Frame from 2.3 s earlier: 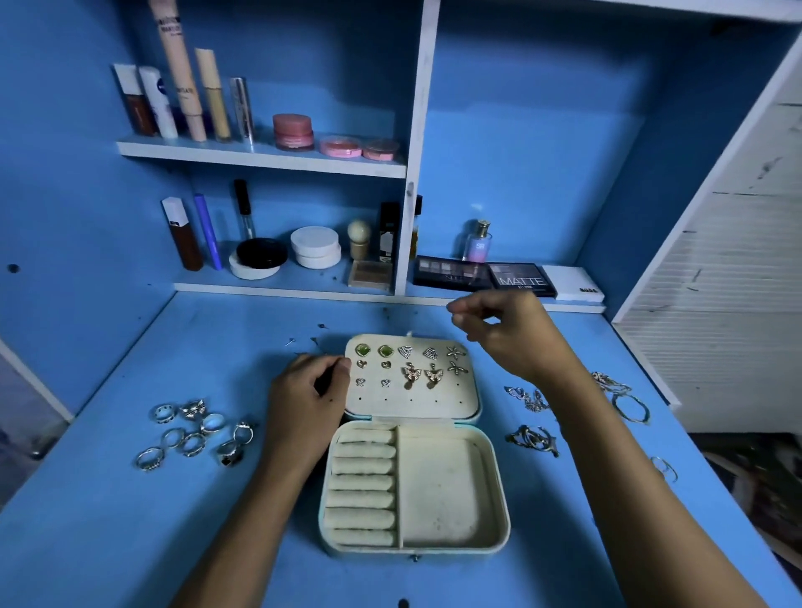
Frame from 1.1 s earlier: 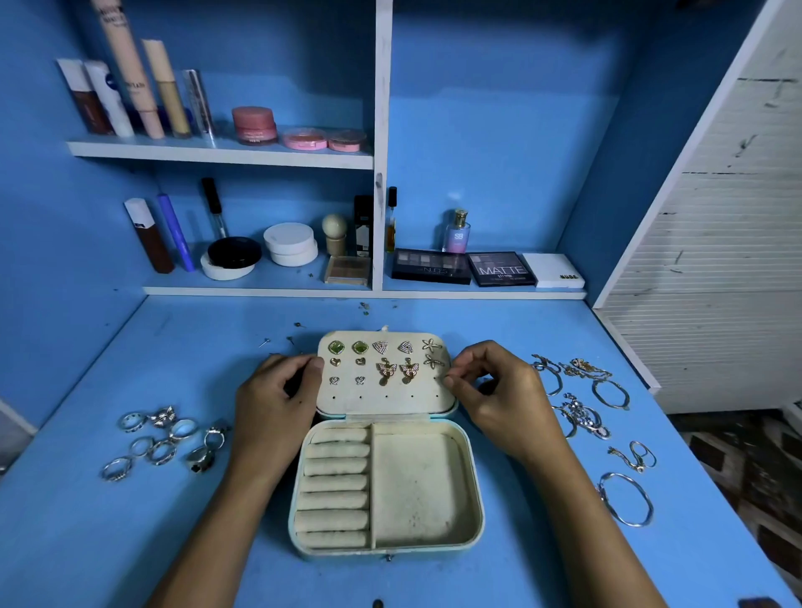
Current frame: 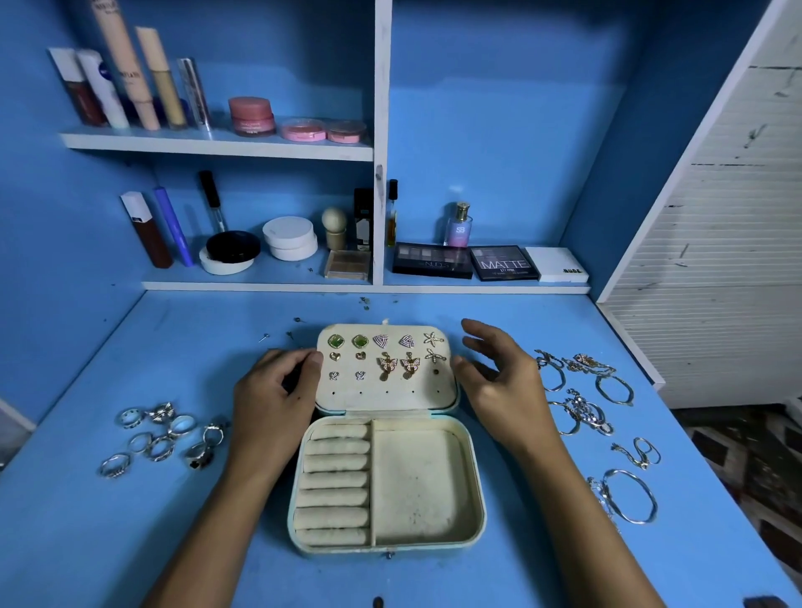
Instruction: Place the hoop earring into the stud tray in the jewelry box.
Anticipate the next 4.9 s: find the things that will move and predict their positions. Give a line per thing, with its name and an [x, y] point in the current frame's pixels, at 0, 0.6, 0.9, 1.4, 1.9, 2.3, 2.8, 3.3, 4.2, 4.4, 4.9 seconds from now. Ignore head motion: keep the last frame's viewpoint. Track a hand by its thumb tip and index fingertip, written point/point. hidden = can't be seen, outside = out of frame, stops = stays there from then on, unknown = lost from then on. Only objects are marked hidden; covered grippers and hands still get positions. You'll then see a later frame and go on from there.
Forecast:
cream hinged stud tray panel: [385, 367] [385, 367] [386, 367] [385, 367] [386, 367] [386, 366] [387, 367] [387, 364] [382, 388] [381, 410] [382, 436]
tiny metal earring back: hidden hidden hidden [364, 300] [365, 301] [366, 300] [366, 301] [359, 292] [357, 255] [374, 264] [416, 346]
left hand: [312, 356]/[322, 351] [313, 357]/[323, 351] [315, 340]/[323, 335] [352, 298]/[353, 297] [364, 302]/[360, 300] [361, 302]/[363, 301] [364, 300]/[362, 300] [355, 290]/[350, 292] [353, 255]/[355, 255] [370, 267]/[369, 262] [412, 350]/[416, 344]
right hand: [455, 359]/[459, 326] [435, 368]/[433, 347] [432, 367]/[436, 345] [430, 367]/[436, 346] [431, 365]/[438, 344] [431, 367]/[438, 345] [432, 366]/[438, 344] [435, 365]/[442, 341] [450, 407]/[470, 394] [454, 422]/[470, 410] [463, 432]/[474, 423]

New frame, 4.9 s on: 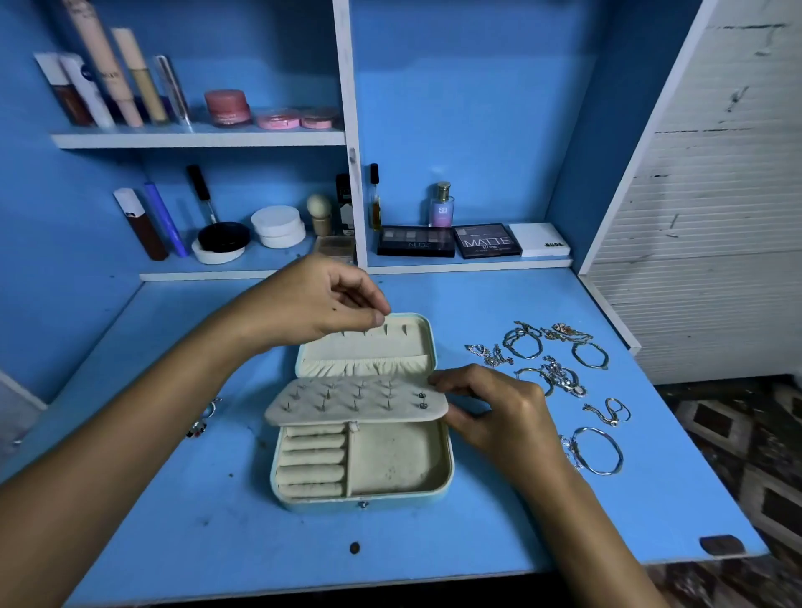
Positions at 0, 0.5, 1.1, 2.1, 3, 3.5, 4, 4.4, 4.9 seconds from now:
cream hinged stud tray panel: [357, 400] [358, 403] [357, 403] [356, 404] [357, 402] [356, 401] [356, 402] [360, 377] [361, 337]
tiny metal earring back: [386, 316] [411, 360] [420, 372] [421, 384] [420, 390] [420, 392] [419, 395] hidden hidden
left hand: [382, 320]/[386, 314] [413, 363]/[413, 360] [422, 374]/[427, 372] [424, 381]/[426, 379] [420, 387]/[426, 391] [416, 389]/[425, 389] [422, 379]/[426, 382] [358, 281]/[370, 294] [258, 282]/[286, 291]
right hand: [433, 394]/[444, 386] [431, 396]/[444, 387] [433, 393]/[443, 386] [431, 395]/[443, 387] [432, 395]/[443, 388] [435, 393]/[444, 386] [436, 391]/[444, 384] [429, 378]/[443, 372] [415, 350]/[437, 339]

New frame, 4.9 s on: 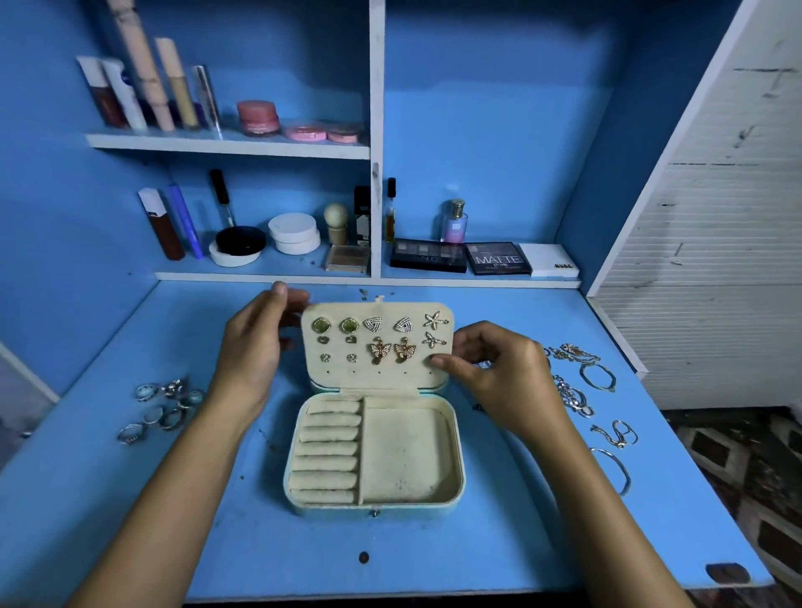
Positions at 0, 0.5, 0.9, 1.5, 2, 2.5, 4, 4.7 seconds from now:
small dark stud earring: hidden hidden hidden hidden [300, 308] [296, 308] [436, 356] [429, 371]
left hand: [278, 287]/[305, 297] [311, 343]/[318, 343] [315, 348]/[317, 346] stops
right hand: [429, 362]/[451, 352] [426, 352]/[440, 347] [428, 349]/[437, 352] [361, 282]/[361, 284] [304, 309]/[303, 303] [297, 304]/[295, 302] [441, 359]/[436, 357] [436, 374]/[430, 371]

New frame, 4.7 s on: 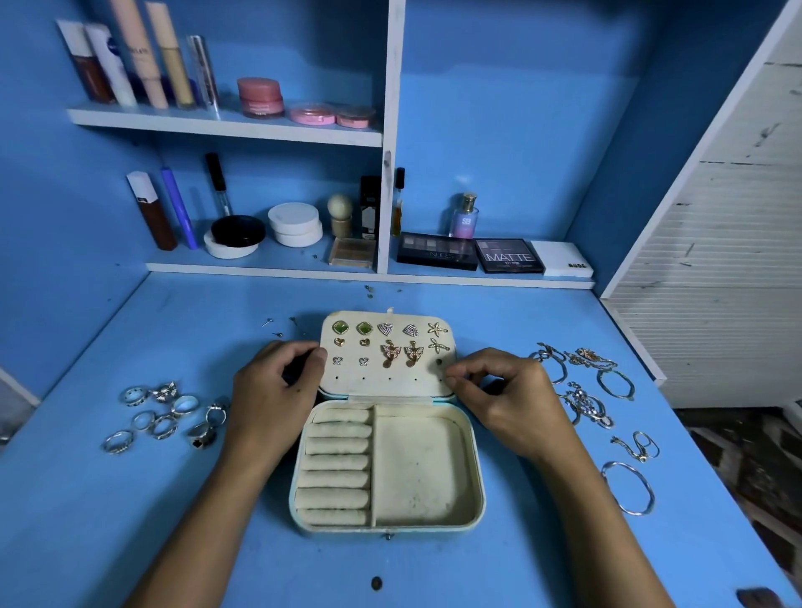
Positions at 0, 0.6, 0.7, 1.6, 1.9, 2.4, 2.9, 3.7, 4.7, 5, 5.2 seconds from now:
tiny metal earring back: hidden hidden hidden [372, 288] [372, 288] [372, 288] [375, 287] [380, 289] [376, 277] [368, 271] [366, 265]
left hand: [317, 353]/[323, 347] [316, 352]/[324, 346] [317, 351]/[324, 345] [316, 346]/[323, 337] [327, 279]/[334, 276] [358, 289]/[371, 283] [359, 284]/[378, 288] [369, 285]/[376, 291] [364, 280]/[369, 275] [358, 272]/[364, 269] [355, 265]/[361, 263]
right hand: [450, 380]/[444, 377] [463, 370]/[454, 341] [460, 369]/[463, 332] [440, 372]/[444, 347] [439, 374]/[447, 348] [440, 372]/[451, 346] [441, 373]/[447, 344] [441, 372]/[447, 342] [442, 374]/[449, 338] [442, 376]/[455, 339] [441, 382]/[464, 352]

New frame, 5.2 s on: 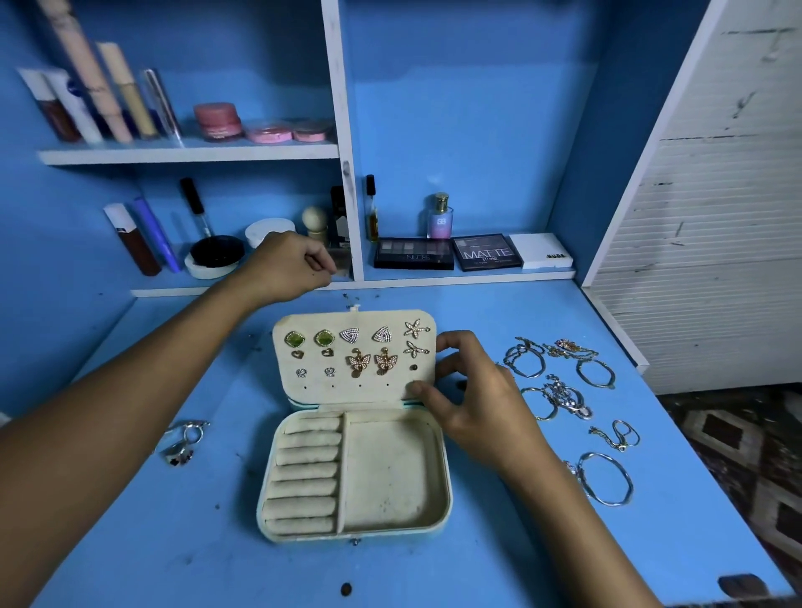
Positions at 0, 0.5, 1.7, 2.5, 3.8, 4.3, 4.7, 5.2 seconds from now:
cream hinged stud tray panel: [356, 357] [355, 404] [349, 427] stops
tiny metal earring back: [332, 275] [346, 286] [417, 385] [424, 389] [421, 392] stops
left hand: [326, 275]/[332, 273] [340, 285]/[346, 284] [417, 384]/[419, 388] [423, 387]/[425, 391] [420, 393]/[426, 394] stops
right hand: [409, 385]/[428, 353] [421, 407]/[440, 388] [434, 413]/[443, 404] [423, 408]/[431, 403] stops

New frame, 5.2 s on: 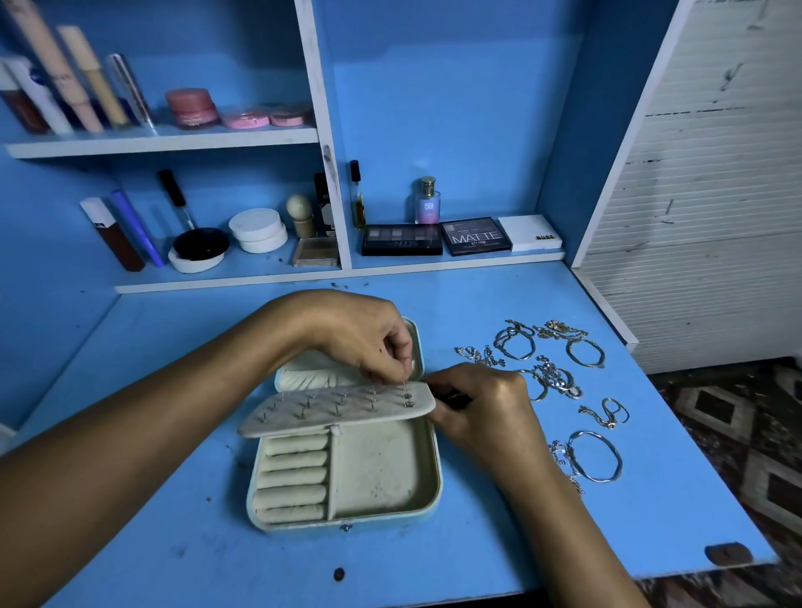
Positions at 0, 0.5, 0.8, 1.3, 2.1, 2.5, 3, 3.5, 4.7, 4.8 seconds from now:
cream hinged stud tray panel: [338, 409] [346, 384] [348, 351] [356, 341] [357, 349] stops
small stud earring: hidden hidden hidden hidden [252, 325] [252, 325] [252, 325] [248, 327] [339, 300] [350, 311]
left hand: [407, 377]/[411, 382] [342, 292]/[350, 307] [279, 284]/[297, 296] [255, 333]/[276, 347] [278, 356]/[282, 352] stops
right hand: [412, 390]/[420, 384] [414, 386]/[426, 379] [401, 376]/[419, 362] [398, 361]/[414, 352] [413, 331]/[418, 331] [319, 268]/[320, 268] [262, 309]/[262, 310] [258, 324]/[253, 320] [355, 300]/[347, 300] [366, 316]/[358, 316]

